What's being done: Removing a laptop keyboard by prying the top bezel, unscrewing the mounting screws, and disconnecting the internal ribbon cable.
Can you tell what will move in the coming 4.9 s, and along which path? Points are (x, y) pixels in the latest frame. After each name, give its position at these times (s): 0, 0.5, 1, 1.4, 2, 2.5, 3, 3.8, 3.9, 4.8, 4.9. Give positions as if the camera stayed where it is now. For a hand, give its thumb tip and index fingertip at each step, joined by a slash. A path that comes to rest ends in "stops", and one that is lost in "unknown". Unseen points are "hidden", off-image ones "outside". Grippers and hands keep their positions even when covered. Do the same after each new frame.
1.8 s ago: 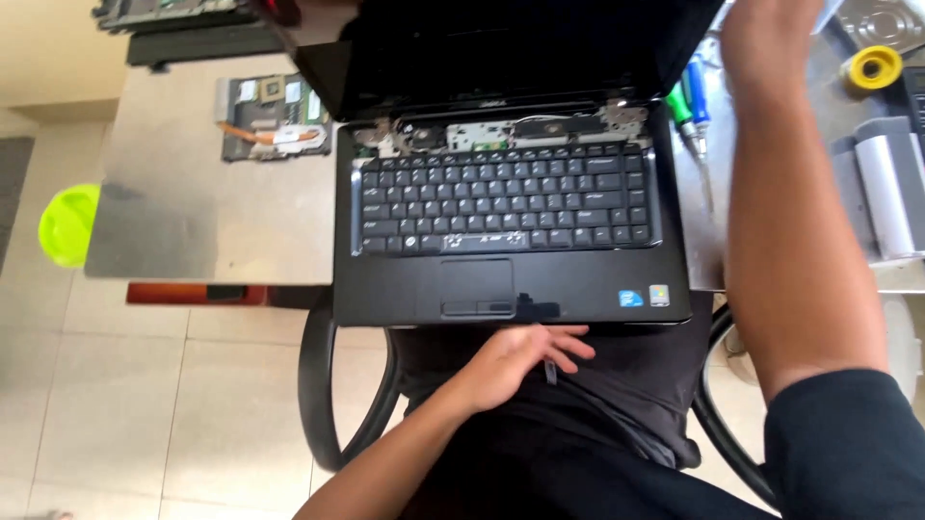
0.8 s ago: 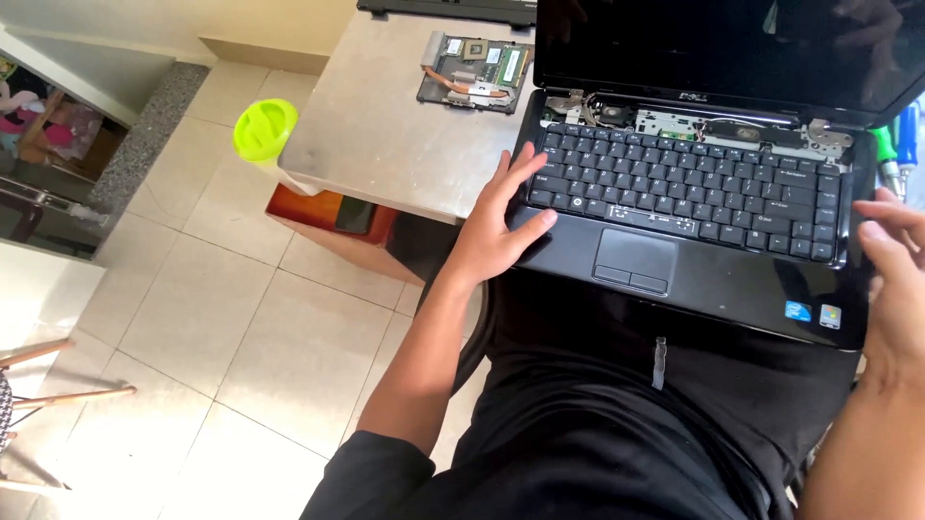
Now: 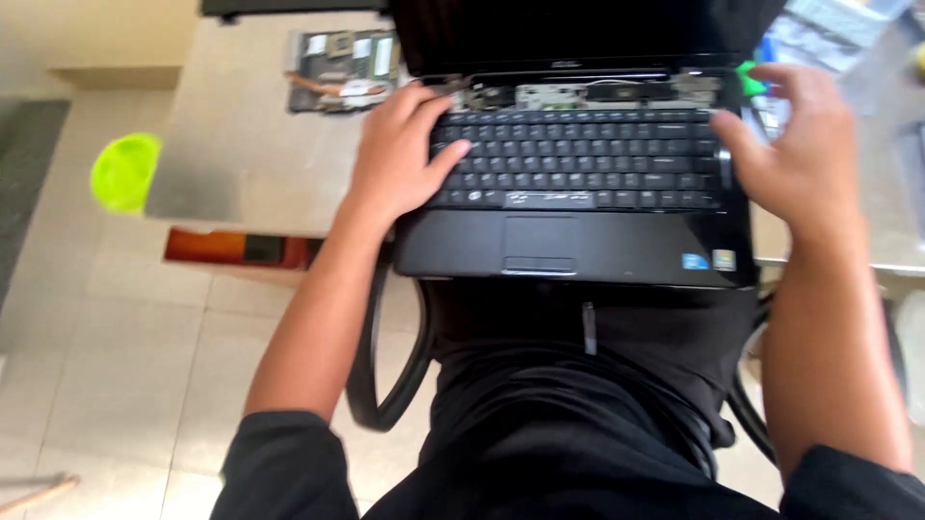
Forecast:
blue-handled screwdriver: (766, 61) (766, 61) (766, 61) (766, 61) (889, 92) outside (751, 3) (710, 33) (718, 1) outside outside
left hand: (465, 142)/(447, 100) (467, 132)/(456, 111) (420, 97)/(403, 68) (437, 101)/(431, 71) (618, 140)/(647, 102) (614, 135)/(627, 110) (611, 131)/(622, 108) outside outside outside outside
right hand: (721, 118)/(752, 74) (749, 105)/(763, 73) (753, 102)/(786, 113) (742, 129)/(771, 129) (877, 80)/(877, 83) (677, 54)/(681, 55) (667, 59)/(667, 71) (656, 91)/(665, 80) (658, 99)/(668, 84) (661, 86)/(681, 93) (658, 92)/(674, 91)

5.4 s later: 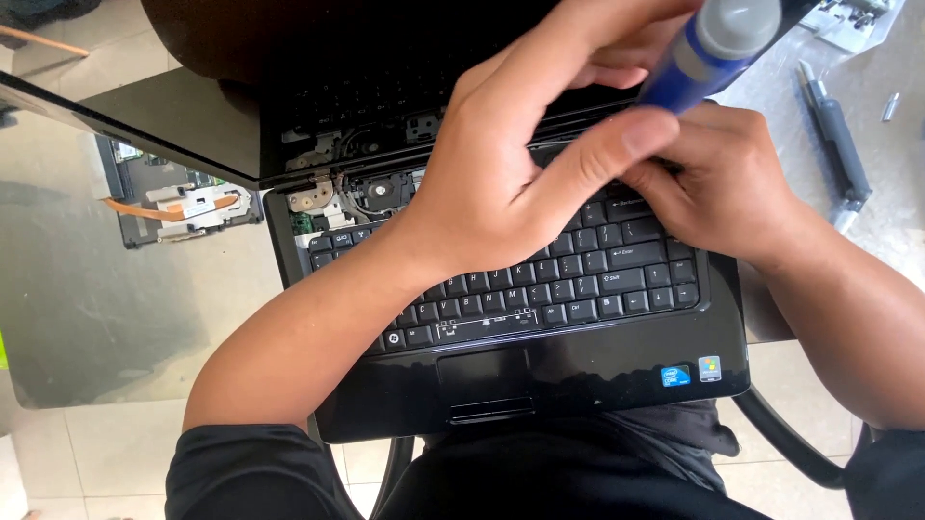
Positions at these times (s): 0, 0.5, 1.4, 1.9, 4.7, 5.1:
blue-handled screwdriver: (691, 69) (697, 80) (698, 79) (684, 79) outside outside
left hand: (660, 120)/outside (660, 119)/(674, 9) (668, 130)/(659, 6) (670, 132)/(654, 23) (255, 300)/(268, 289) (426, 321)/(433, 304)
right hand: (613, 152)/(635, 158) (618, 147)/(637, 159) (612, 152)/(614, 141) (606, 155)/(609, 141) outside outside

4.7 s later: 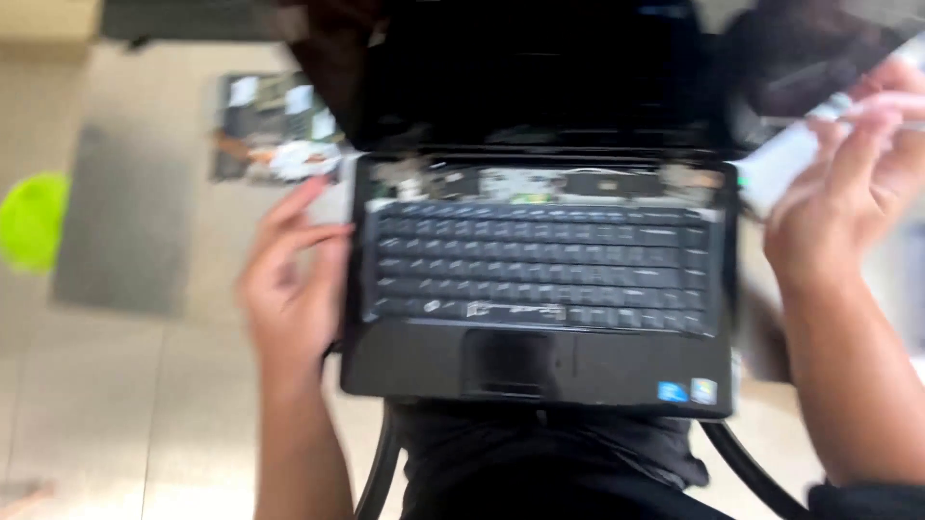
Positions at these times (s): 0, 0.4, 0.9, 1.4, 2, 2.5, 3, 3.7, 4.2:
blue-handled screwdriver: (889, 123) outside (881, 185) outside outside outside outside (853, 304) (890, 330)
clear plastic screwdriver bit case: (869, 127) (869, 127) (864, 112) (868, 179) (877, 178) (883, 171) (819, 166) stops
left hand: (338, 240)/(346, 235) (492, 277)/(496, 269) (633, 334)/(627, 317) (755, 306)/(784, 305) (822, 174)/(882, 175) (893, 181)/outside unknown
right hand: (882, 115)/(875, 109) outside (874, 94)/(840, 119) outside outside outside outside (779, 279)/(742, 316) (802, 299)/(763, 326)

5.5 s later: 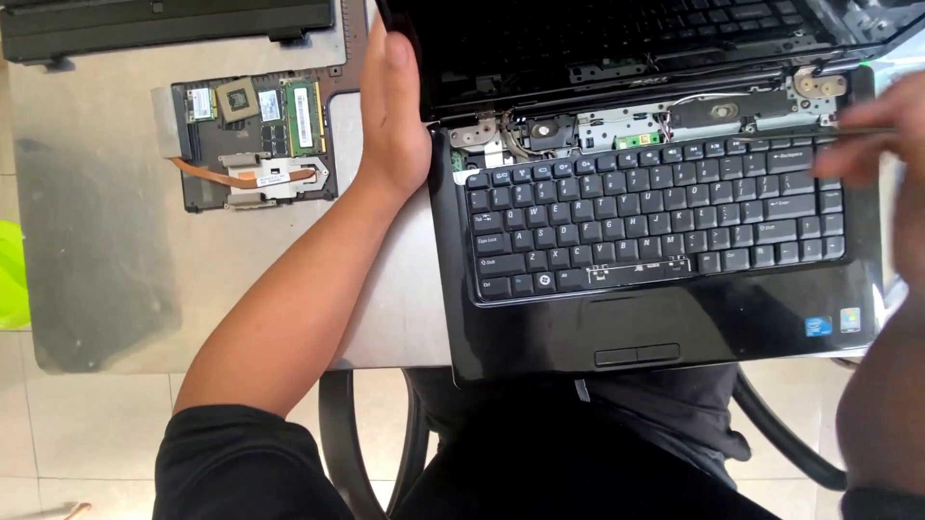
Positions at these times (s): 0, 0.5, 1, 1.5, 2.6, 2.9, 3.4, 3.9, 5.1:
blue-handled screwdriver: (867, 133) (728, 55) (702, 73) (717, 74) (720, 90) (718, 90) (658, 88) (658, 86) (684, 58)
left hand: (394, 45)/outside (410, 45)/(455, 6) (408, 38)/outside (563, 162)/(570, 146) (564, 183)/(557, 150) (564, 180)/(567, 140) (607, 138)/(608, 48) (788, 47)/(802, 12) outside
right hand: (888, 112)/(835, 109) (622, 102)/(635, 102) (598, 125)/(613, 132) (609, 116)/(615, 132) (609, 125)/(616, 131) (612, 125)/(618, 132) (624, 125)/(627, 123) (591, 142)/(646, 133) (606, 131)/(612, 109)

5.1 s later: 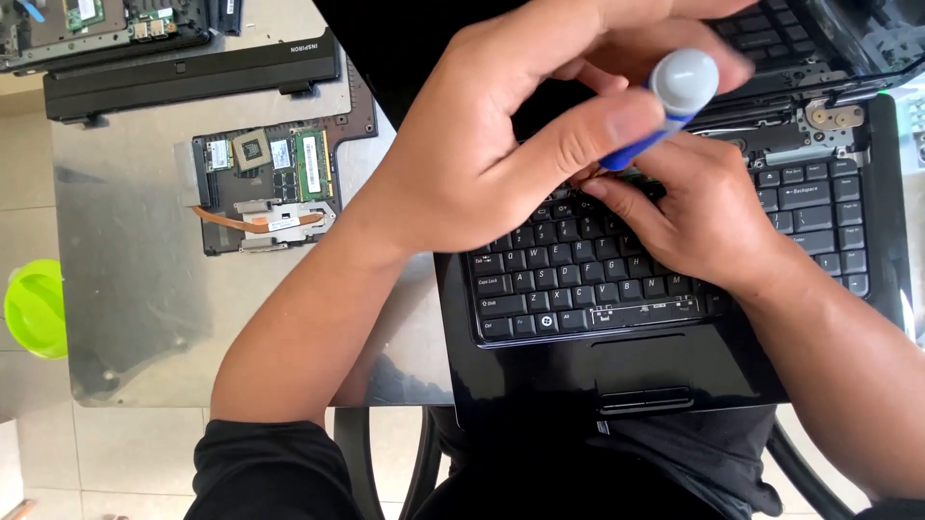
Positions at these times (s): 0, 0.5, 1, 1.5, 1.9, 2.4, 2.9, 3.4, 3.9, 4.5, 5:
blue-handled screwdriver: (647, 127) (655, 118) (667, 105) (634, 111) (629, 119) (652, 116) (700, 73) (720, 65) (851, 57) (750, 6) (637, 102)
left hand: (651, 103)/(714, 5) (635, 95)/(733, 20) (641, 82)/(718, 11) (675, 168)/(660, 49) (687, 193)/(694, 59) (688, 185)/(668, 76) (649, 120)/outside (539, 171)/(543, 138) (580, 199)/(574, 185) (631, 176)/(591, 174) (644, 171)/(616, 185)
right hand: (589, 182)/(595, 160) (585, 185)/(587, 172) (588, 182)/(591, 168) (590, 178)/(636, 179) (581, 179)/(626, 182) (581, 179)/(598, 168) (586, 178)/(609, 163) (613, 157)/(595, 116) (673, 127)/(688, 119) (695, 127)/(677, 117) (649, 177)/(655, 190)

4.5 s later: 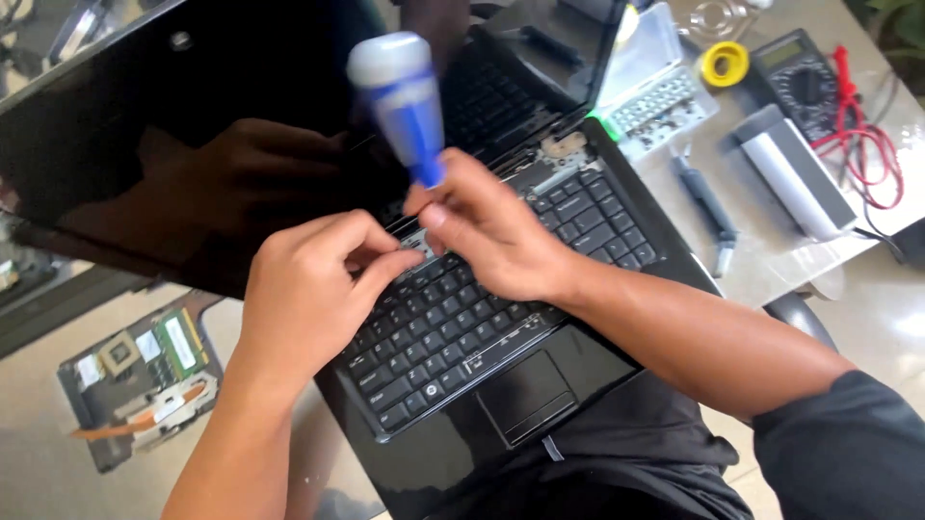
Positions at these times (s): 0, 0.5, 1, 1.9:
blue-handled screwdriver: (412, 130) (379, 210) (694, 39) (651, 78)
left hand: (416, 255)/(382, 268) (425, 248)/(405, 268) (445, 324)/(418, 265) (461, 329)/(444, 265)
right hand: (425, 213)/(412, 209) (420, 255)/(431, 261) (638, 127)/(641, 126) (670, 132)/(671, 140)

